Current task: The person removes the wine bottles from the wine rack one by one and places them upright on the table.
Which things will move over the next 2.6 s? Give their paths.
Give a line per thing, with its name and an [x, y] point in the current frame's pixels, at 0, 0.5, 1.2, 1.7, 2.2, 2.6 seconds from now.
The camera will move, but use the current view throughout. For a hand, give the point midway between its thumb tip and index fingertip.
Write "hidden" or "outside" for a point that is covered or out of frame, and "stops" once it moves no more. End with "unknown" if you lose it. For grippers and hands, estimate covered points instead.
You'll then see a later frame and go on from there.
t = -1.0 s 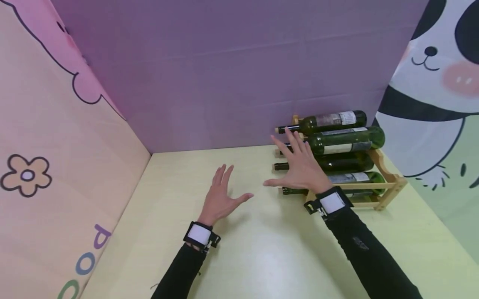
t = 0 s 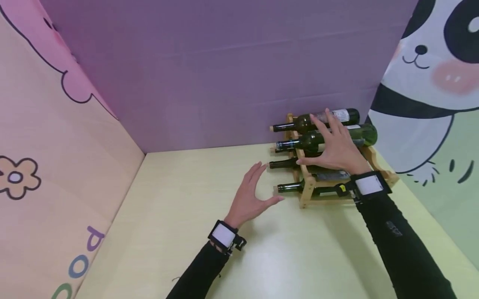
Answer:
left hand: [275, 181] [301, 184] [319, 180] stops
right hand: [308, 139] [320, 135] [325, 139] stops

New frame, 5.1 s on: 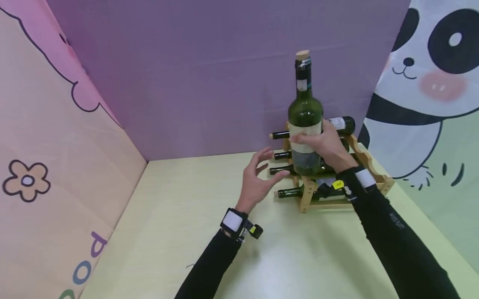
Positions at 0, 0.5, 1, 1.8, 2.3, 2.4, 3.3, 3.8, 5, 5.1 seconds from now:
green wine bottle with cream and grey label: [305, 121] [291, 134] [279, 148] [267, 157] [238, 152] [234, 150] [199, 145] [183, 143] [178, 155] [178, 155]
left hand: [280, 159] [273, 159] [282, 168] [274, 176] [250, 168] [245, 166] [211, 154] [195, 147] [187, 158] [188, 159]
right hand: [294, 129] [279, 141] [269, 153] [259, 160] [283, 159] [289, 162] [310, 191] stops

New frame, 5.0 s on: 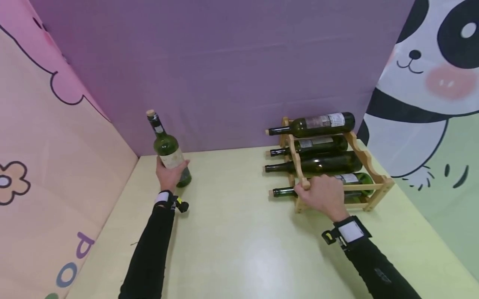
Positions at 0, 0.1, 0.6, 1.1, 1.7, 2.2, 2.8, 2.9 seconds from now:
right hand: [308, 190] [309, 190] [309, 190] [303, 186] [306, 157] [309, 145] [311, 135] [311, 133]

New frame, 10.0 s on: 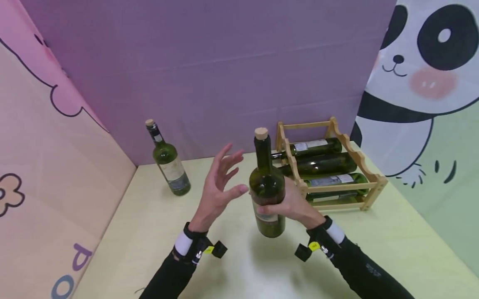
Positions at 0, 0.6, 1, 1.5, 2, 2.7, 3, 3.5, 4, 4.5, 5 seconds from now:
dark olive wine bottle with cork: [267, 188] [254, 205] [251, 205] [248, 207] [238, 204] [209, 194] [194, 190] [173, 182] [151, 173] [137, 172] [139, 170]
left hand: [238, 164] [263, 170] [266, 188] [261, 190] [252, 185] [219, 174] [202, 169] [179, 158] [155, 149] [139, 146] [138, 146]
right hand: [255, 194] [244, 211] [243, 200] [241, 206] [250, 204] [280, 185] [292, 184] [300, 187] [302, 192] stops

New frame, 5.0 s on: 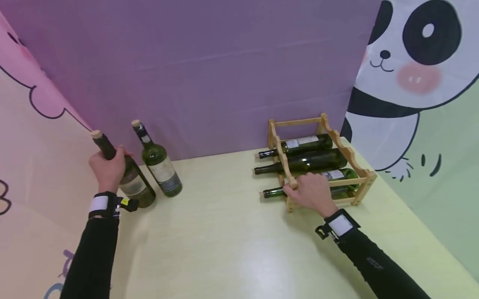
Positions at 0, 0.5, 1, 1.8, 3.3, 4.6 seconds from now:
left hand: [124, 148] [125, 150] [127, 151] [124, 145] [151, 150] [228, 165]

